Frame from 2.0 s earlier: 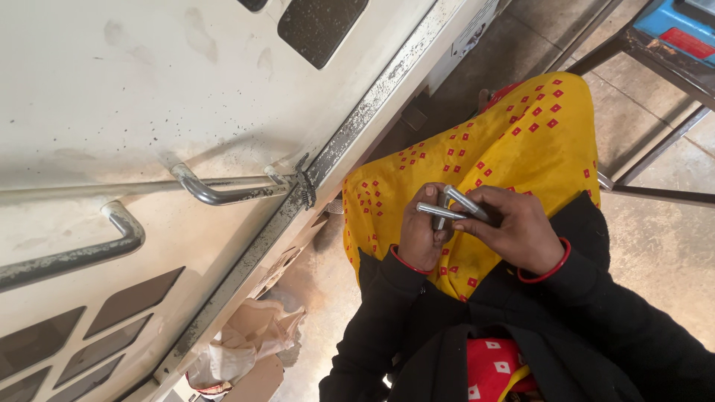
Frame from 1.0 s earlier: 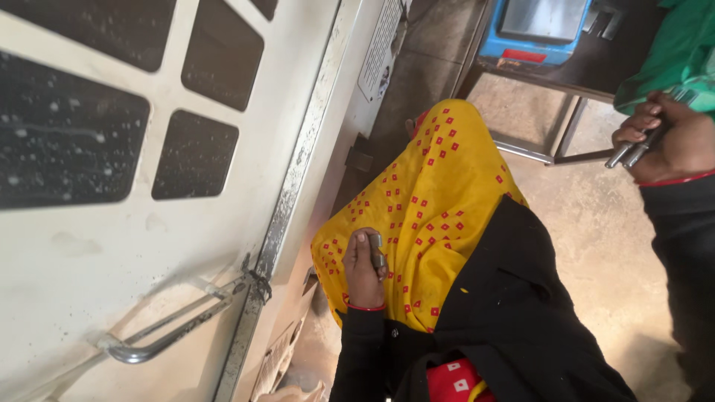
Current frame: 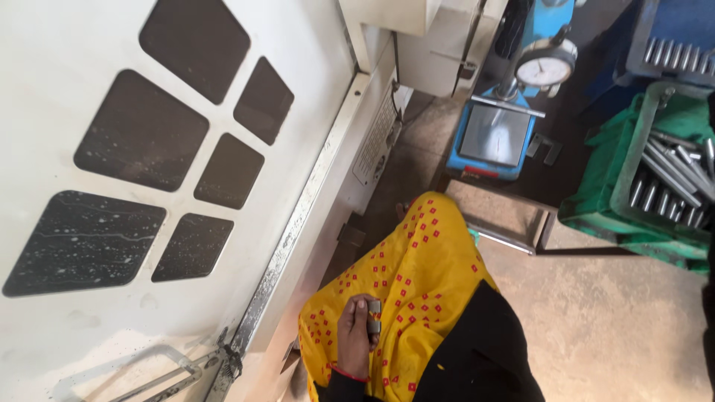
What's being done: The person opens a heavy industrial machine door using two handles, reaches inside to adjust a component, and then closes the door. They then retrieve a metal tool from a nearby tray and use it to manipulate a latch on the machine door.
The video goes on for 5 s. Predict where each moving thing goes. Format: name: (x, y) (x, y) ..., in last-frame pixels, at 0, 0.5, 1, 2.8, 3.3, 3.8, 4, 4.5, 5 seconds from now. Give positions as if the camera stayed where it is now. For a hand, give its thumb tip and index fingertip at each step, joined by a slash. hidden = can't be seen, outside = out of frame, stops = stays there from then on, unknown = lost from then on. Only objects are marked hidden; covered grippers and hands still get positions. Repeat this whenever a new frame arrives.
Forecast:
small flat metal snap gauge: (373, 316) (383, 321) (375, 322) (374, 334) (375, 334) (381, 332) (407, 322) (342, 315) (344, 305)
steel rod: hidden hidden hidden hidden hidden hidden (476, 267) (340, 334) (336, 340)
steel rod: hidden hidden hidden hidden hidden hidden (445, 266) (357, 290) (352, 334)
left hand: (361, 300)/(375, 304) (370, 305)/(383, 307) (362, 305)/(375, 309) (362, 318)/(375, 319) (362, 318)/(374, 319) (370, 318)/(380, 313) (393, 320)/(408, 309) (322, 330)/(348, 299) (320, 328)/(352, 305)
right hand: (674, 20)/(681, 11) (647, 2)/outside (672, 81)/(691, 72) unknown

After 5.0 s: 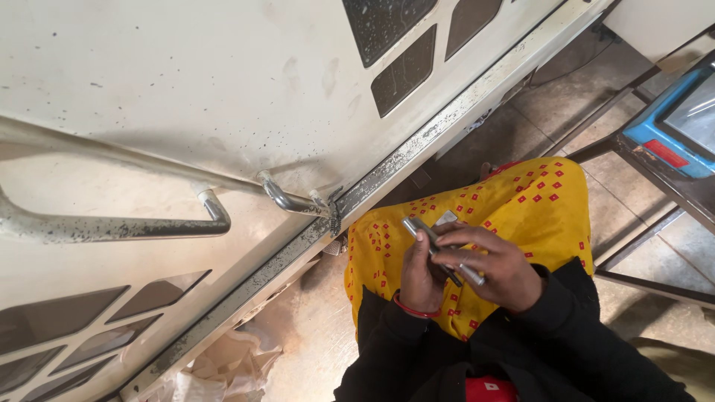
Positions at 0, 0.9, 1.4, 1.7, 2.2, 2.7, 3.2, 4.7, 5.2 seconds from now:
small flat metal snap gauge: (447, 223) (606, 217) outside hidden hidden hidden hidden hidden hidden
steel rod: (430, 250) (448, 275) (428, 263) (412, 241) (410, 242) (409, 258) (435, 269) (214, 245) (202, 255)
steel rod: (449, 252) (456, 276) (437, 263) (421, 236) (419, 237) (419, 254) (447, 261) (329, 208) (324, 212)
left hand: (416, 233)/(452, 227) (462, 266)/(468, 267) (440, 263)/(445, 247) (425, 248)/(423, 217) (415, 253)/(428, 223) (403, 244)/(414, 236) (443, 291)/(454, 274) (141, 270)/(206, 132) (120, 274)/(216, 143)
right hand: (448, 270)/(434, 256) (629, 220)/(625, 220) (706, 203)/outside (539, 226)/(531, 223) (444, 281)/(430, 251) (520, 232)/(518, 214) (440, 285)/(430, 267) (282, 201)/(283, 181) (280, 202)/(278, 191)

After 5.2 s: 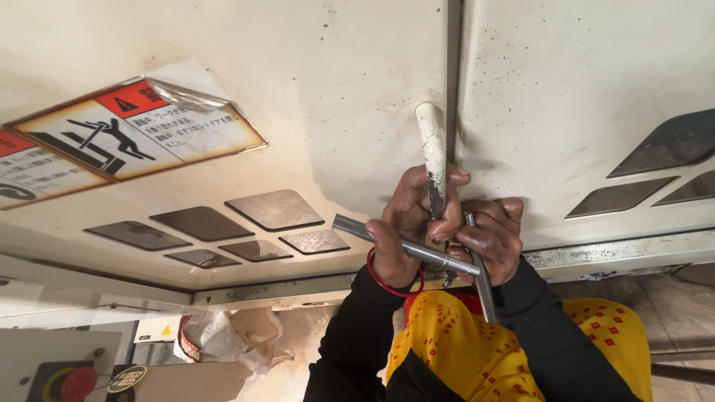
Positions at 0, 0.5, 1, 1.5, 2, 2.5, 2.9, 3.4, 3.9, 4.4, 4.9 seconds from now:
steel rod: (407, 246) (422, 259) (424, 259) (425, 261) (428, 263) (433, 258) (434, 259) (425, 265) (413, 265) (415, 262) (419, 264)
steel rod: (480, 271) (477, 276) (479, 276) (481, 281) (481, 282) (490, 285) (489, 283) (539, 336) (499, 317) (497, 312) (513, 303)
left hand: (360, 224)/(459, 177) (378, 263)/(433, 170) (384, 264)/(434, 167) (394, 274)/(442, 172) (405, 276)/(437, 178) (430, 263)/(465, 171) (425, 268)/(467, 169) (396, 275)/(435, 177) (383, 276)/(410, 182) (388, 275)/(413, 179) (396, 275)/(411, 174)
right hand: (449, 241)/(450, 232) (445, 256)/(453, 232) (446, 250)/(453, 232) (445, 257)/(451, 237) (444, 261)/(452, 239) (450, 259)/(472, 239) (453, 261)/(471, 245) (521, 297)/(489, 286) (477, 299)/(472, 302) (482, 299)/(471, 299) (488, 297)/(490, 279)

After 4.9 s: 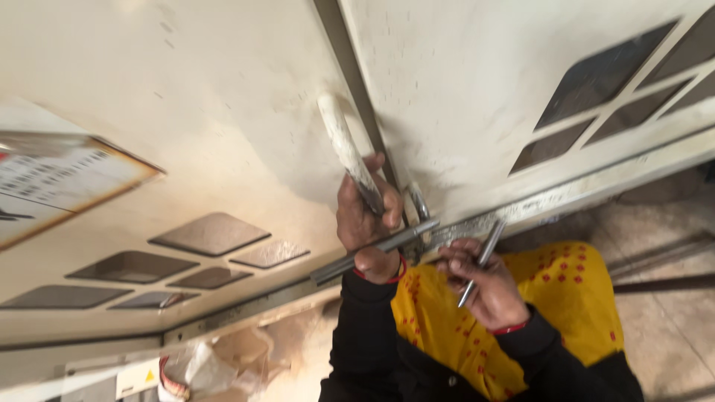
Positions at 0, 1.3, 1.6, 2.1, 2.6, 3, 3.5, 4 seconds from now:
steel rod: (480, 264) (434, 225) stops
left hand: (354, 268)/(349, 162) (364, 258)/(365, 152) (368, 254)/(366, 151) (367, 250)/(355, 150) (370, 248)/(354, 150) (372, 250)/(355, 150) (375, 245)/(362, 149) (376, 241)/(359, 149)
right hand: (456, 263)/(456, 245) (418, 231)/(409, 238) (413, 231)/(410, 237) stops

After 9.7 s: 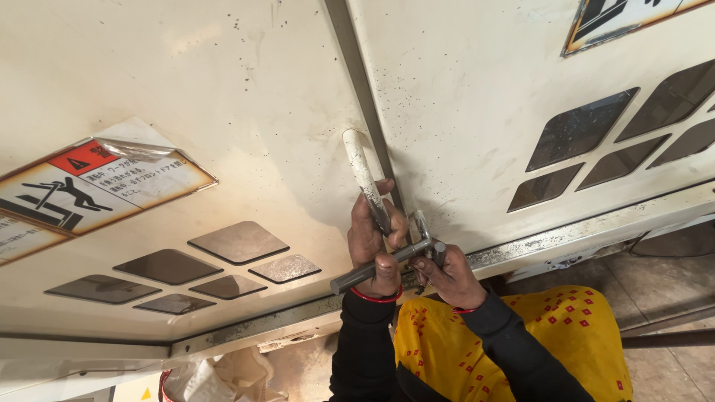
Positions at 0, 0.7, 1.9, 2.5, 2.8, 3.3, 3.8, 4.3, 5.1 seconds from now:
steel rod: (382, 266) (381, 265) (376, 268) (361, 273) stops
cream sliding machine door with long white handle: (204, 194) (204, 194) (204, 194) (187, 204) (178, 209) stops
left hand: (379, 264)/(375, 181) (379, 264)/(382, 181) (372, 265)/(377, 189) (358, 267)/(361, 194) (351, 272)/(349, 199) stops

